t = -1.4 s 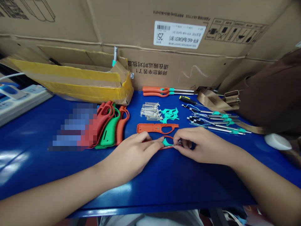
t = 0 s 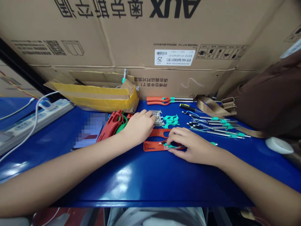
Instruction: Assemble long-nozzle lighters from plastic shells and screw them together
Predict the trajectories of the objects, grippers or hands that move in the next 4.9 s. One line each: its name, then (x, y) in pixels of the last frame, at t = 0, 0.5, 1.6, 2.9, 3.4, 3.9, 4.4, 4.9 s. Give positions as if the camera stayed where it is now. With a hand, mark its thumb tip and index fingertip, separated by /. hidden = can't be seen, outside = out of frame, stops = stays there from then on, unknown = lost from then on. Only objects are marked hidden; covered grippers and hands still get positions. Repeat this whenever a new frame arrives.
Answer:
orange lighter body with metal nozzle and teal trigger: (161, 146) (165, 145) (166, 143) stops
small silver gas cartridge: (155, 115) (159, 138) (156, 146) (159, 148) (160, 148) (162, 149) (157, 147) (160, 148)
left hand: (151, 123)/(152, 123) (162, 140)/(160, 139) (161, 150)/(165, 145) (161, 153)/(166, 145) (160, 152)/(166, 147) (161, 154)/(166, 150) (161, 151)/(163, 144) (161, 152)/(166, 147)

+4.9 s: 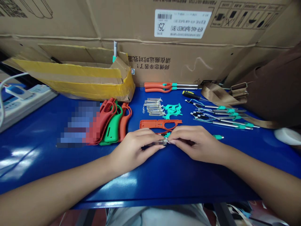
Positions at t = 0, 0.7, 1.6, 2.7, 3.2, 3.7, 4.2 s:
orange lighter body with metal nozzle and teal trigger: (167, 136) (165, 137) (162, 140) (166, 139) (166, 139) (163, 140) (163, 140)
left hand: (162, 147)/(168, 141) (159, 138)/(160, 139) (156, 134)/(151, 142) (156, 143)/(158, 141) stops
right hand: (172, 141)/(168, 145) (173, 139)/(168, 140) (171, 143)/(162, 137) (176, 140)/(177, 143) (176, 140)/(171, 141) (176, 147)/(161, 139) (179, 162)/(162, 140)

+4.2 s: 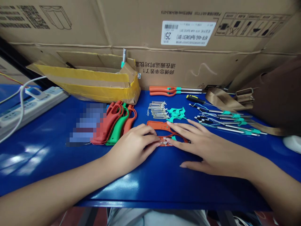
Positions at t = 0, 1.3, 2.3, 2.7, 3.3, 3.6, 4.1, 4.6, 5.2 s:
orange lighter body with metal nozzle and teal trigger: (167, 143) (175, 140) (174, 141) (175, 140) (173, 142) (173, 142) (171, 144) (169, 145) (167, 144)
orange cover half-shell: (162, 126) (162, 126) (162, 126) (162, 126) (167, 125) (167, 129) (169, 140) (167, 141) (166, 141)
left hand: (160, 144)/(163, 143) (160, 152)/(175, 146) (155, 149)/(175, 146) (157, 147)/(175, 145) (159, 143)/(168, 132) (156, 138)/(166, 125) (160, 146)/(164, 135) (159, 146)/(163, 136) (158, 146)/(161, 137)
right hand: (183, 165)/(166, 143) (186, 143)/(187, 146) (186, 145)/(189, 144) (187, 143)/(187, 145) (185, 131)/(184, 134) (188, 125)/(189, 127) (181, 147)/(173, 136) (177, 147)/(171, 138) (177, 147)/(170, 138)

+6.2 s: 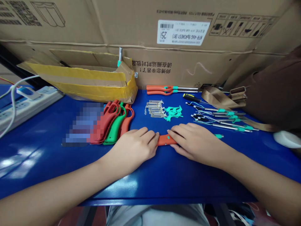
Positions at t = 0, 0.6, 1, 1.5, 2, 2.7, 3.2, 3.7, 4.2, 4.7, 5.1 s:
orange lighter body with metal nozzle and teal trigger: (165, 142) (165, 138) (165, 136) (165, 144) (165, 148) (167, 141) (161, 129) (163, 134) (163, 136) (163, 136) (167, 138)
orange cover half-shell: (164, 139) (164, 136) (164, 135) (165, 143) (164, 146) (166, 140) (160, 129) (160, 134) (160, 137) (160, 136) (165, 137)
left hand: (156, 145)/(157, 136) (157, 141)/(156, 138) (159, 139)/(160, 138) (166, 154)/(170, 140) (164, 156)/(166, 147) (159, 146)/(163, 138) (153, 137)/(153, 135) (164, 137)/(155, 150) (166, 141)/(154, 154) (165, 139)/(157, 151) (154, 144)/(159, 135)
right hand: (171, 144)/(168, 134) (175, 141)/(169, 131) (180, 139)/(177, 132) (178, 147)/(167, 136) (177, 153)/(169, 144) (179, 146)/(179, 142) (198, 121)/(195, 117) (184, 133)/(182, 129) (185, 135)/(182, 133) (182, 134)/(181, 134) (191, 140)/(195, 142)

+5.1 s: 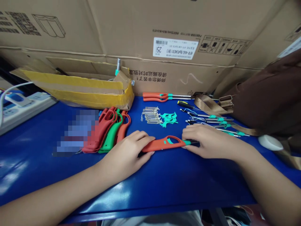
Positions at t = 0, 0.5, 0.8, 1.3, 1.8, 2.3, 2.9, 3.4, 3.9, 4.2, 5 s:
black and yellow screwdriver: (187, 105) (187, 105) (185, 105) (185, 99) (168, 101) (149, 114) (163, 107) (180, 122) (178, 126) (177, 126) (174, 124)
tiny silver screw: hidden hidden hidden hidden hidden hidden hidden (153, 135) (153, 138) (153, 139) (147, 129)
left hand: (151, 151)/(156, 141) (153, 148)/(156, 143) (152, 145)/(156, 138) (150, 149)/(156, 141) (150, 150)/(157, 140) (150, 151)/(156, 143) (153, 149)/(156, 138) (155, 140)/(156, 131) (155, 142)/(157, 140) (156, 142)/(158, 140) (143, 126)/(145, 124)
right hand: (186, 146)/(190, 148) (184, 129)/(189, 130) (182, 108)/(183, 102) (181, 104)/(183, 101) (165, 104)/(165, 99) (153, 118)/(150, 112) (169, 107)/(170, 100) (196, 109)/(192, 114) (191, 112)/(188, 118) (189, 112)/(187, 118) (188, 116)/(186, 117)

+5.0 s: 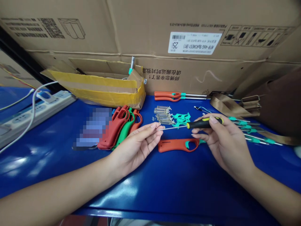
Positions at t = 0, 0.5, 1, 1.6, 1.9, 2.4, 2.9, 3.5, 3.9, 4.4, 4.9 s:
black and yellow screwdriver: (192, 126) (190, 123) (190, 125) (190, 124) (191, 124) (197, 125) (208, 123) (212, 127) (212, 127) (230, 115) (188, 115)
tiny silver screw: (160, 129) (157, 123) (157, 126) (157, 124) (158, 124) (160, 127) (166, 129) (170, 136) (170, 138) (172, 136) (160, 148)
left hand: (156, 126)/(158, 124) (153, 125)/(155, 122) (154, 124)/(156, 123) (153, 126)/(156, 122) (154, 126)/(156, 121) (159, 129)/(159, 125) (169, 133)/(169, 125) (167, 138)/(173, 141) (166, 139)/(173, 143) (168, 154)/(171, 135) (165, 154)/(166, 141)
right hand: (209, 117)/(205, 118) (205, 118)/(204, 119) (206, 119)/(204, 119) (206, 118)/(204, 118) (207, 118)/(205, 118) (212, 118)/(210, 118) (226, 113)/(224, 114) (232, 114)/(226, 115) (232, 117)/(226, 116) (240, 108)/(248, 96) (177, 103)/(182, 98)

